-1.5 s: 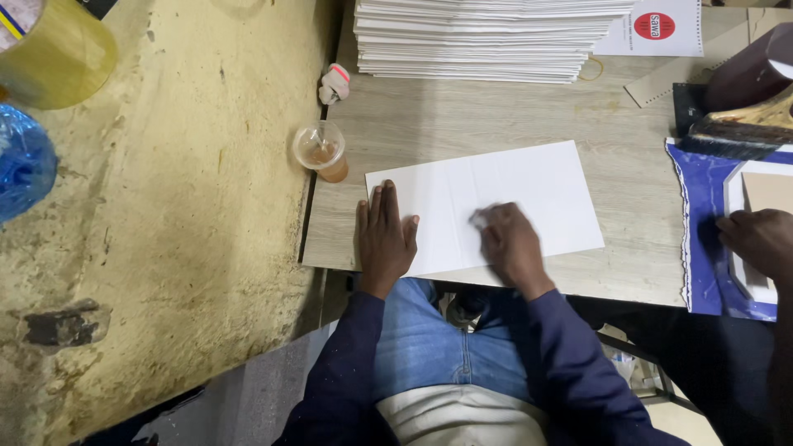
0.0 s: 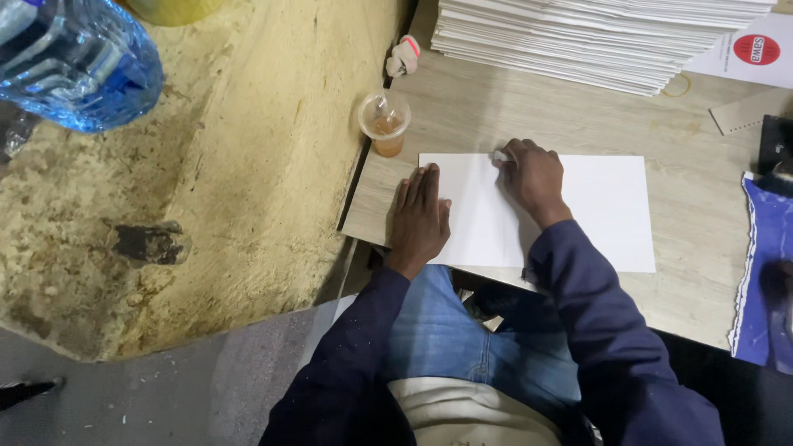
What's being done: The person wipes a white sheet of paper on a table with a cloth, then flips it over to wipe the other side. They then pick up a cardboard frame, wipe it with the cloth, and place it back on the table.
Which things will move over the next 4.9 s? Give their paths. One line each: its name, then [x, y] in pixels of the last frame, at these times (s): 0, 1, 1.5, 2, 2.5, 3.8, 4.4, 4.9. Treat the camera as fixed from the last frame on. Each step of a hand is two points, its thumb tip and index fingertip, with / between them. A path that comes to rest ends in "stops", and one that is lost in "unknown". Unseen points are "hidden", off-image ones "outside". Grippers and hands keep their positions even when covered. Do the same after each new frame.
grey wiping cloth: [501, 157] [502, 195] [563, 267] [533, 220] [467, 233] [548, 198] [507, 222] [618, 185]
left hand: [449, 201]/[436, 169] [466, 206]/[439, 167] stops
right hand: [505, 162]/[505, 155] [497, 198]/[496, 195] [558, 272]/[564, 262] [535, 230]/[536, 223] [469, 241]/[466, 229] [541, 204]/[549, 194] [502, 224]/[505, 211] [613, 189]/[624, 191]

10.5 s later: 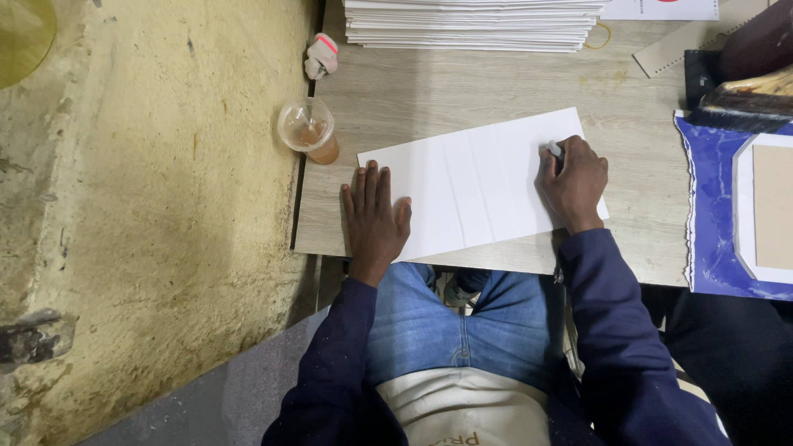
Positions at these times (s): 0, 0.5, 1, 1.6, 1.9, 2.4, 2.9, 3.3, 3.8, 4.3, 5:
grey wiping cloth: [554, 150] [554, 149] [554, 149] [553, 149] [554, 149] [554, 150] [550, 155] [432, 234] [444, 185] [511, 138] [493, 125]
left hand: [409, 200]/[386, 170] [409, 201]/[386, 171] [410, 200]/[387, 170] [409, 200]/[386, 170] [410, 200]/[387, 170] [410, 200]/[387, 170] [410, 201]/[388, 171] [398, 199]/[386, 171] [392, 197]/[387, 171] [411, 203]/[383, 174] [411, 204]/[384, 170]
right hand: [547, 153]/[560, 150] [548, 152]/[560, 151] [549, 152]/[560, 150] [548, 152]/[560, 150] [548, 152]/[560, 151] [549, 152]/[560, 152] [546, 159]/[556, 157] [431, 242]/[431, 229] [439, 189]/[445, 184] [512, 140]/[518, 134] [500, 124]/[493, 123]

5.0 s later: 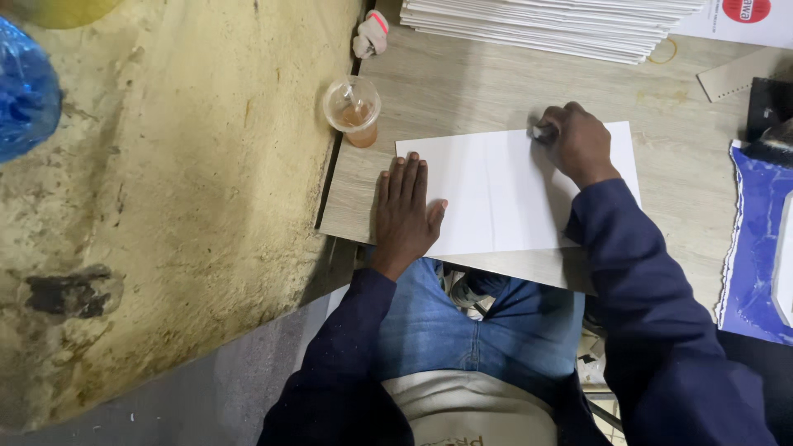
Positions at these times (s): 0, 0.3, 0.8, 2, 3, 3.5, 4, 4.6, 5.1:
grey wiping cloth: [541, 131] [542, 206] [444, 252] [564, 136] [552, 227] [595, 200] [442, 227] [514, 194] [488, 234]
right hand: [549, 132]/[541, 129] [550, 211]/[544, 204] [457, 268]/[444, 251] [568, 127]/[582, 127] [553, 244]/[558, 231] [598, 208]/[604, 200] [442, 239]/[444, 227] [526, 201]/[515, 194] [491, 250]/[485, 238]

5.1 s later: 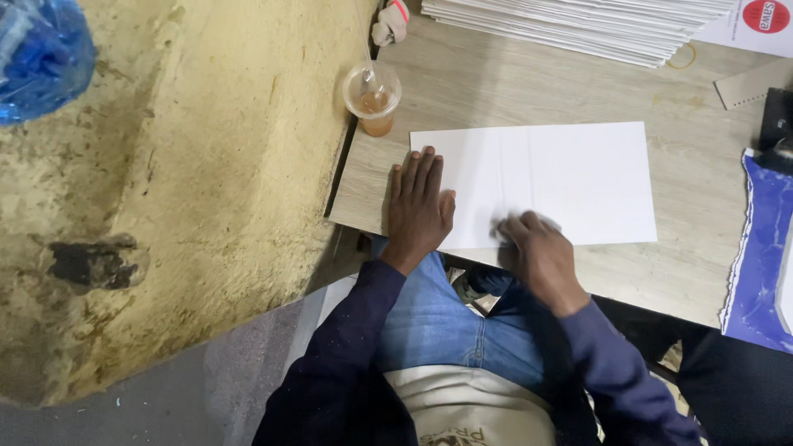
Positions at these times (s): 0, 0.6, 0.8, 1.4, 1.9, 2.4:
grey wiping cloth: [502, 229] [558, 127] [559, 174] [489, 238] [531, 191] [462, 205]
right hand: [504, 245]/[499, 233] [565, 134]/[559, 123] [570, 181]/[563, 171] [500, 250]/[491, 240] [541, 199]/[531, 187] [469, 215]/[464, 202]

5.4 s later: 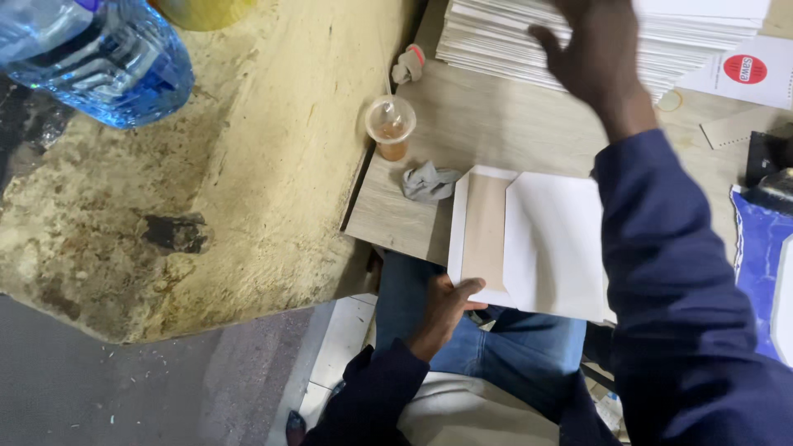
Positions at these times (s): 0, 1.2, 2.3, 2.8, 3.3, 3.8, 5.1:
white paper-covered cardboard sheet: [539, 242] [607, 264] [523, 252] [518, 238] stops
left hand: [483, 284]/[479, 280] [534, 287]/[526, 286] [506, 208]/[513, 160] [469, 174]/[465, 166] [518, 196]/[523, 179] [523, 204]/[536, 176] [518, 206]/[531, 191]
right hand: [507, 58]/[505, 29] [675, 249]/[622, 238] [625, 218]/[620, 210] [616, 201]/[622, 197] [524, 207]/[542, 179] [526, 204]/[533, 195] [559, 206]/[580, 200]

